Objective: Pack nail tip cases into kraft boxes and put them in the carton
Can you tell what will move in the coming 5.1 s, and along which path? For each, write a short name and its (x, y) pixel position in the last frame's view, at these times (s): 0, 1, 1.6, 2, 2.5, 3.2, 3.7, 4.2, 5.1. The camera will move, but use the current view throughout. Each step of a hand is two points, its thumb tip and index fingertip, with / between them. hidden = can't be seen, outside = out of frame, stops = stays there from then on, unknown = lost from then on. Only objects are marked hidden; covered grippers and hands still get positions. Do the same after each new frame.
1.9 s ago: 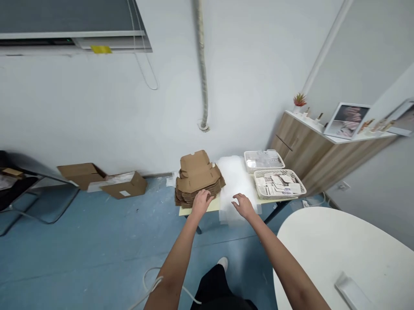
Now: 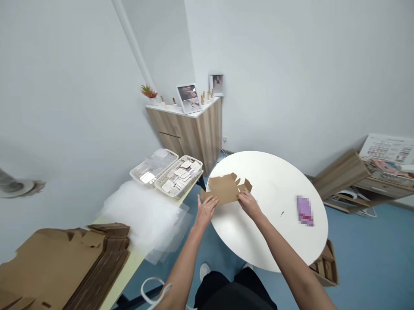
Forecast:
kraft mailer box: (224, 189) (234, 204) (234, 205) (236, 203) (235, 203) (233, 206) stops
left hand: (214, 206)/(221, 200) (237, 224)/(240, 225) (237, 226)/(239, 229) (235, 223)/(239, 206) (234, 224)/(241, 202) (238, 226)/(238, 203) (240, 226)/(237, 203) (238, 227)/(237, 204) (214, 219)/(210, 215)
right hand: (240, 197)/(237, 201) (243, 222)/(244, 225) (249, 203)/(248, 203) (251, 208)/(249, 209) (250, 211)/(247, 210) (250, 213)/(250, 216) (242, 217)/(246, 218) (243, 215)/(245, 210) (237, 230)/(233, 205)

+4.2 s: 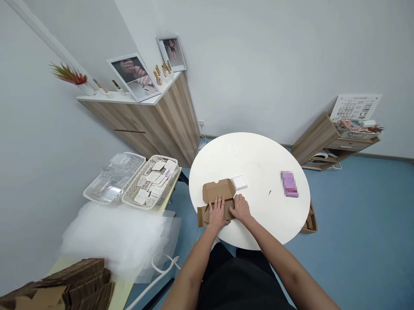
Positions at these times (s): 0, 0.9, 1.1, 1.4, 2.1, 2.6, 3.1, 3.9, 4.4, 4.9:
kraft mailer box: (219, 200) (218, 201) (218, 200) (219, 200) (218, 199) (215, 194) (216, 193) (218, 193) (228, 190) (233, 188)
white foam-wrapped case: (239, 183) (239, 183) (239, 183) (239, 183) (239, 183) (239, 183) (238, 182) (223, 201) (231, 200) (235, 198)
left hand: (229, 220)/(224, 197) (204, 220)/(199, 216) (203, 218)/(203, 218) (211, 213)/(209, 214) (209, 210)/(208, 212) (208, 208)/(207, 208) (222, 212)/(212, 195) (227, 212)/(215, 194) (234, 208)/(224, 190) (217, 181)/(211, 177)
right hand: (232, 208)/(234, 201) (229, 222)/(221, 199) (228, 221)/(220, 198) (228, 221)/(220, 197) (228, 220)/(219, 197) (225, 204)/(223, 192) (235, 184)/(243, 181) (226, 202)/(227, 199) (234, 198)/(238, 194) (248, 171)/(247, 173)

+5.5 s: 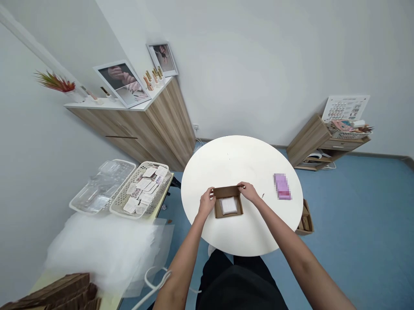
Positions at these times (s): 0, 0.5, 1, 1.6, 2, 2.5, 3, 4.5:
kraft mailer box: (228, 201) (230, 211) (229, 213) (227, 203) (225, 197) (223, 196) (222, 197) (302, 221)
left hand: (214, 196)/(216, 188) (218, 225)/(217, 210) (220, 228)/(216, 214) (213, 201)/(214, 200) (212, 194)/(214, 193) (208, 192)/(211, 191) (206, 193)/(209, 193) (282, 220)/(291, 215)
right hand: (240, 188)/(236, 188) (247, 220)/(241, 205) (244, 224)/(241, 209) (241, 198)/(238, 197) (239, 194)/(238, 193) (237, 194)/(235, 192) (237, 194)/(234, 192) (318, 235)/(313, 219)

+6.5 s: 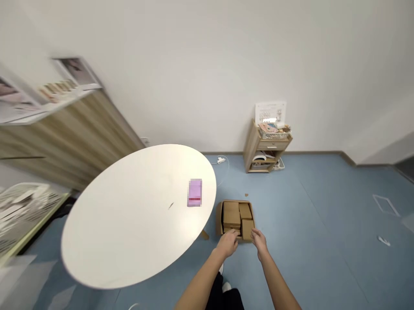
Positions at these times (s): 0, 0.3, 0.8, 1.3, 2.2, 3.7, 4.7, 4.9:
clear plastic hinged case: hidden hidden hidden hidden outside (1, 221) (41, 233) (65, 240)
left hand: (235, 242)/(241, 235) (191, 260)/(197, 249) outside outside outside (10, 218)/(43, 208) (41, 226)/(75, 217) (63, 228)/(87, 225)

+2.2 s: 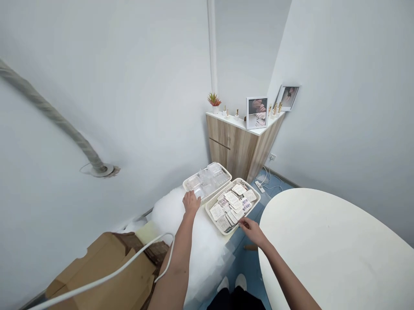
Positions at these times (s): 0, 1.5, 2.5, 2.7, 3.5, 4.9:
clear plastic hinged case: (197, 193) (343, 270) (360, 305) (336, 304) (308, 292) (308, 292)
left hand: (198, 196)/(195, 191) (333, 261)/(327, 250) (331, 275)/(329, 269) (311, 268)/(311, 269) (287, 267)/(286, 258) (229, 230)/(221, 215)
right hand: (240, 224)/(237, 223) (327, 271)/(329, 251) outside/(348, 290) outside/(340, 307) (320, 291)/(318, 283) (234, 215)/(235, 216)

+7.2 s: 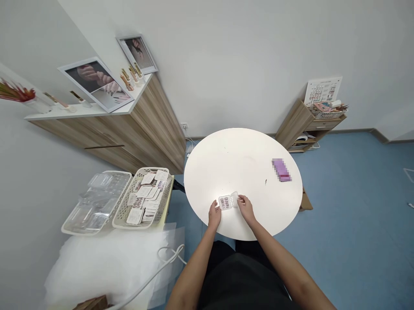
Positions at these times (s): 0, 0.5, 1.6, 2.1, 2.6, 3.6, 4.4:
clear plastic hinged case: (228, 201) (226, 204) (231, 180) stops
card of nail tips: (225, 202) hidden (231, 180) stops
white foam wrapping sheet: hidden hidden hidden hidden hidden (134, 275) (221, 213)
left hand: (218, 208)/(216, 200) (221, 217)/(226, 202) (224, 201)/(225, 190) (209, 222)/(210, 216) (163, 279)/(160, 273) (110, 284)/(118, 274) (241, 218)/(238, 208)
right hand: (239, 200)/(237, 196) (227, 219)/(226, 206) (234, 187)/(233, 177) (225, 198)/(219, 190) (193, 237)/(185, 231) (142, 263)/(142, 255) (240, 199)/(240, 201)

